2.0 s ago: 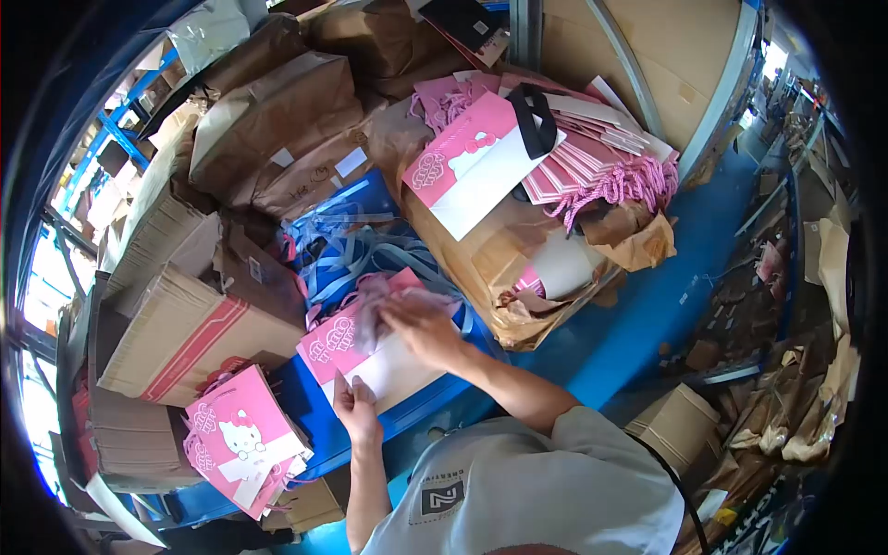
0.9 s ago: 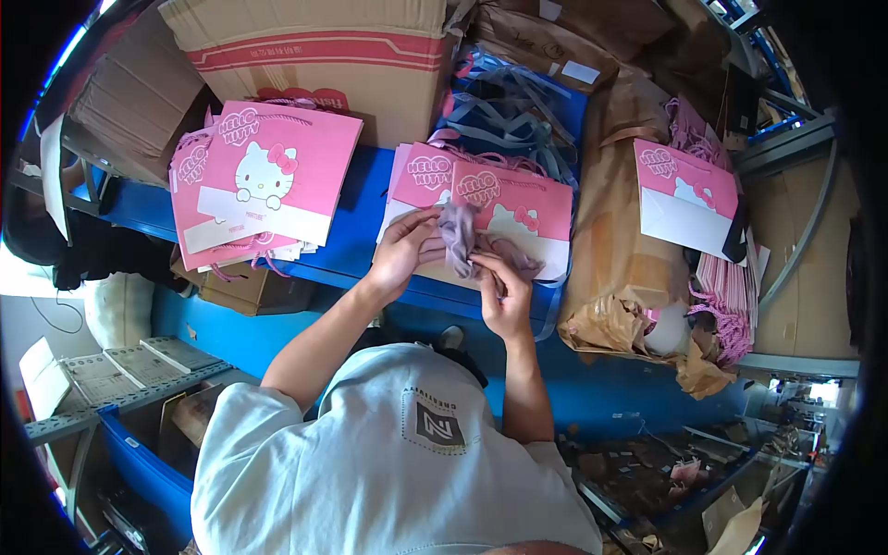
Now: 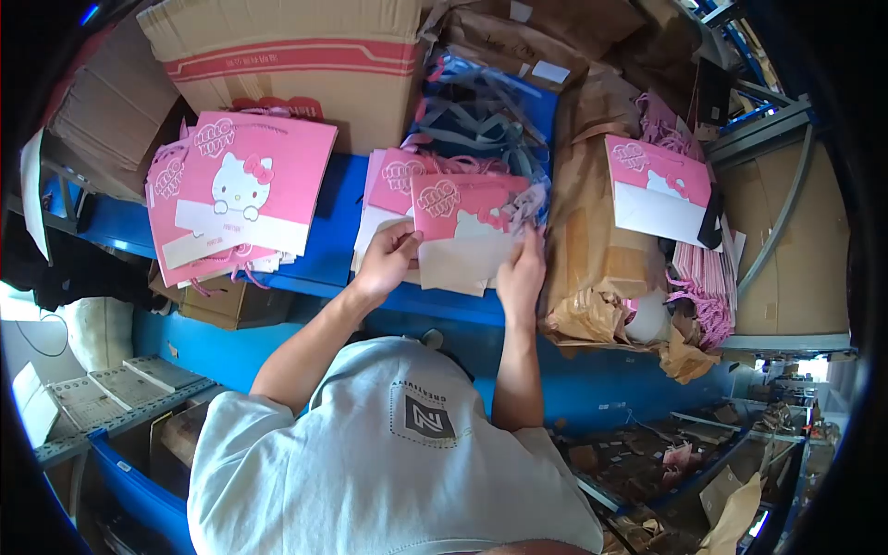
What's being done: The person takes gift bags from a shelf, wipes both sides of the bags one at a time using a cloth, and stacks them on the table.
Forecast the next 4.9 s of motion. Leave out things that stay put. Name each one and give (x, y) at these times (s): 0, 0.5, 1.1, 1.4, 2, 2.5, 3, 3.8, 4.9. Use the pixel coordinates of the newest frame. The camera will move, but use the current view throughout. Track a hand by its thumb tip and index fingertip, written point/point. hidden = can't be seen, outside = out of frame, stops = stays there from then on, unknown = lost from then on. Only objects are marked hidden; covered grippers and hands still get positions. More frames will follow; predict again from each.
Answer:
light purple cloth: (524, 208) (441, 205) (526, 231) (565, 245) (420, 212) (406, 189) (406, 258) (444, 162) (499, 278)
pink Hello Kitty gift bag: (469, 229) (447, 230) (460, 215) (422, 219) (425, 236) (436, 229) (426, 212) (415, 226) (491, 118)
left hand: (419, 235)/(429, 233) (421, 226)/(441, 222) (397, 217)/(405, 202) (374, 216)/(376, 204) (371, 220)/(384, 205) (365, 206)/(382, 196) (352, 200)/(379, 199) (368, 212)/(381, 205) (439, 155)/(438, 136)
right hand: (510, 240)/(523, 223) (450, 266)/(464, 228) (534, 256)/(529, 238) (548, 252)/(559, 237) (417, 254)/(417, 223) (379, 222)/(378, 191) (401, 294)/(391, 281) (482, 182)/(481, 171) (526, 292)/(533, 272)

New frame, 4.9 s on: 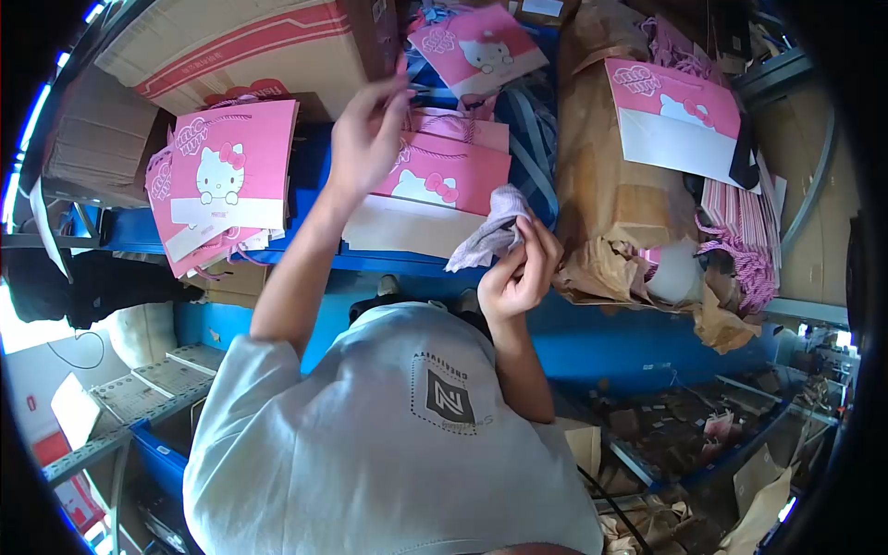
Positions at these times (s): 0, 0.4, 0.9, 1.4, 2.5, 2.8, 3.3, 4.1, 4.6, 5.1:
light purple cloth: (491, 230) (414, 193) (431, 200) (453, 174) (421, 193) (423, 197) (417, 192) stops
pink Hello Kitty gift bag: (427, 191) (427, 191) (418, 177) (445, 186) (441, 183) stops
left hand: (402, 104)/(401, 85) (377, 237)/(341, 199) (356, 222)/(331, 190) (384, 197)/(388, 186) (371, 188)/(384, 169) (363, 179)/(375, 161) (367, 182)/(378, 165) stops
right hand: (518, 244)/(521, 220) (431, 205)/(425, 183) (437, 208)/(437, 194) (469, 186)/(472, 170) (397, 231)/(389, 219) (398, 235)/(387, 217) (524, 272)/(495, 310) (617, 353)/(593, 377) (608, 368)/(586, 387) (618, 371)/(600, 383)

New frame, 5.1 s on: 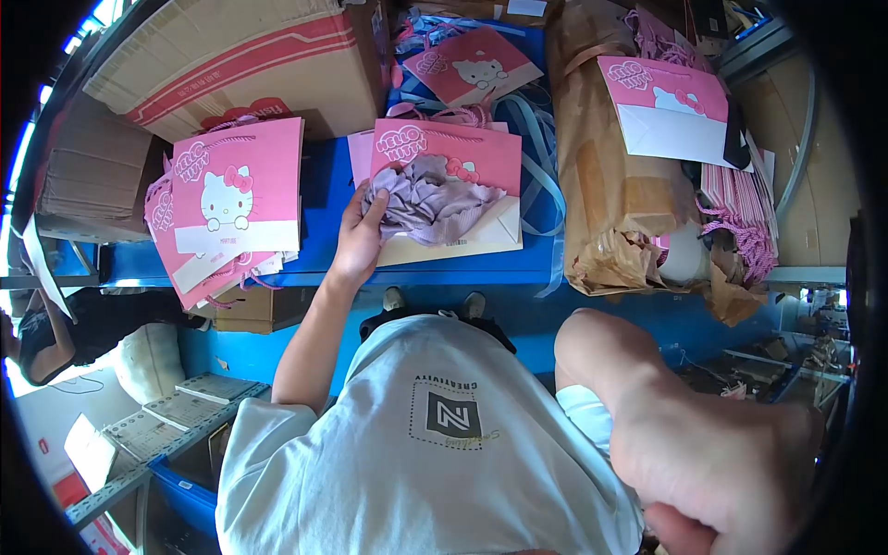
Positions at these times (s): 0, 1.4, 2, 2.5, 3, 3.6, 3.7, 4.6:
light purple cloth: (430, 201) (421, 204) (460, 162) (447, 184) (477, 191) (481, 193) (456, 196) (575, 178)
pink Hello Kitty gift bag: (445, 189) (471, 208) (468, 208) (461, 209) (455, 207) (459, 206) (460, 204) (457, 164)
left hand: (384, 190)/(391, 179) (383, 193)/(396, 176) (414, 213)/(412, 175) (404, 206)/(398, 173) (404, 213)/(402, 176) (402, 209)/(399, 178) (402, 204)/(401, 175) (374, 186)/(384, 170)
right hand: (665, 347)/(647, 362) (423, 211)/(407, 189) (486, 164)/(485, 150) (464, 217)/(456, 201) (500, 210)/(499, 197) (494, 224)/(499, 205) (452, 238)/(462, 211) (559, 179)/(558, 162)

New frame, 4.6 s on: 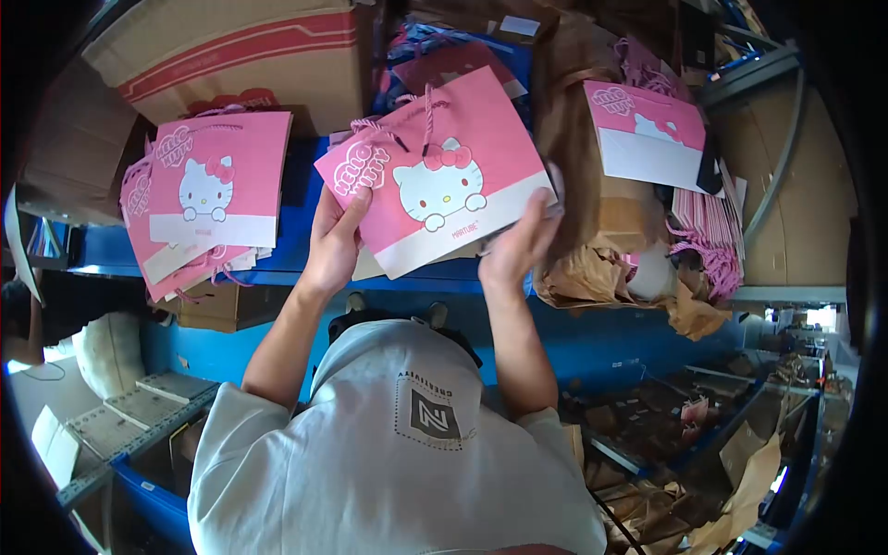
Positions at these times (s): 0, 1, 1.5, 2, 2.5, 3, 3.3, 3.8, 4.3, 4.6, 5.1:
light purple cloth: (552, 194) (403, 171) (455, 160) (498, 154) stops
pink Hello Kitty gift bag: (436, 173) (417, 189) (412, 157) (474, 71) stops
left hand: (357, 188)/(367, 173) (356, 186)/(369, 174) (348, 185)/(352, 163) (472, 77)/(484, 89) (440, 370)/(473, 360) (523, 272)/(538, 246) (539, 286)/(552, 269) (561, 303)/(573, 306) (650, 375)/(676, 403) (666, 357)/(688, 373) (465, 371)/(451, 399)
right hand: (538, 194)/(537, 179) (389, 200)/(384, 179) (489, 187)/(487, 174) stops

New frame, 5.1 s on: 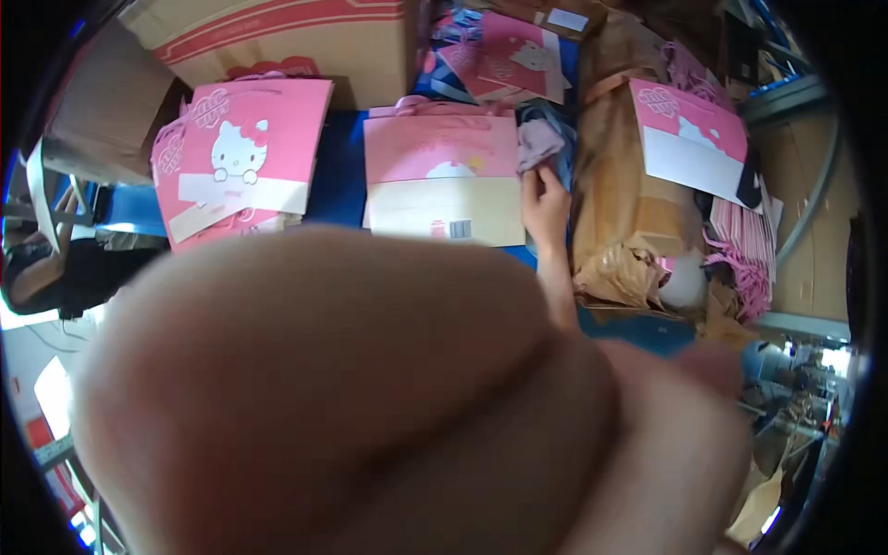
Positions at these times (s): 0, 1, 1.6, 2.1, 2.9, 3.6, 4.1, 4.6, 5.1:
light purple cloth: (538, 143) (538, 142) (508, 146) (477, 177) (471, 194) (463, 196) (488, 179) (451, 117) (524, 136)
pink Happy Birthday gift bag: (444, 180) (444, 180) (443, 183) (461, 196) (471, 173) (472, 172) (483, 161) (484, 159) (473, 161)
left hand: (491, 350)/(473, 376) (492, 351)/(481, 359) (392, 192)/(373, 179) (407, 203)/(387, 187) (417, 159)/(414, 142) (415, 165)/(413, 140) (438, 204)/(441, 150) (434, 206)/(438, 161) (437, 210)/(440, 154)
right hand: (526, 175)/(526, 165) (526, 172)/(530, 163) (518, 174)/(523, 164) (484, 183)/(491, 171) (443, 211)/(455, 210) (414, 235)/(415, 200) (470, 201)/(470, 167) (431, 129)/(419, 101) (521, 148)/(523, 125)

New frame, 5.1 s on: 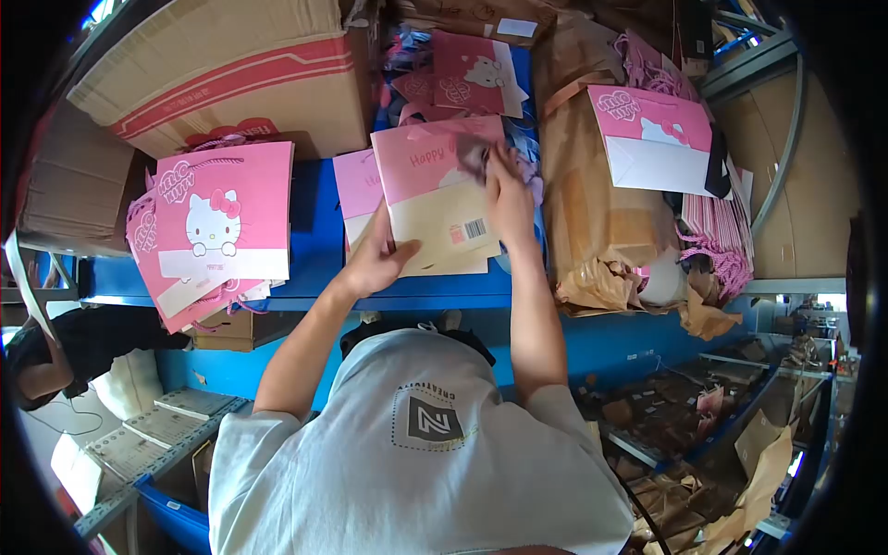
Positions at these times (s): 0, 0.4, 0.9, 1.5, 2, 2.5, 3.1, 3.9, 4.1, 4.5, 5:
light purple cloth: (488, 162) (484, 173) (484, 188) hidden hidden (555, 209) (460, 227) (421, 187) (411, 190) (438, 227) (364, 191)
pink Happy Birthday gift bag: (441, 193) (447, 195) (438, 194) (475, 174) (433, 203) (413, 229) (409, 211) (423, 216) stops
left hand: (414, 250)/(409, 195) (413, 243)/(398, 185) (414, 249)/(401, 187) (398, 258)/(395, 224) (379, 242)/(387, 230) (375, 232)/(370, 219) (371, 247)/(354, 201) (377, 244)/(361, 196) (374, 248)/(357, 200) (377, 249)/(365, 202) (378, 246)/(367, 195)
right hand: (487, 174)/(486, 151) (472, 197)/(470, 165) (434, 257)/(445, 215) (522, 232)/(541, 207) (565, 208)/(538, 184) (566, 211)/(587, 188) (423, 249)/(439, 201) (394, 205)/(385, 171) (391, 217)/(375, 181) (432, 281)/(406, 250) (365, 215)/(336, 187)

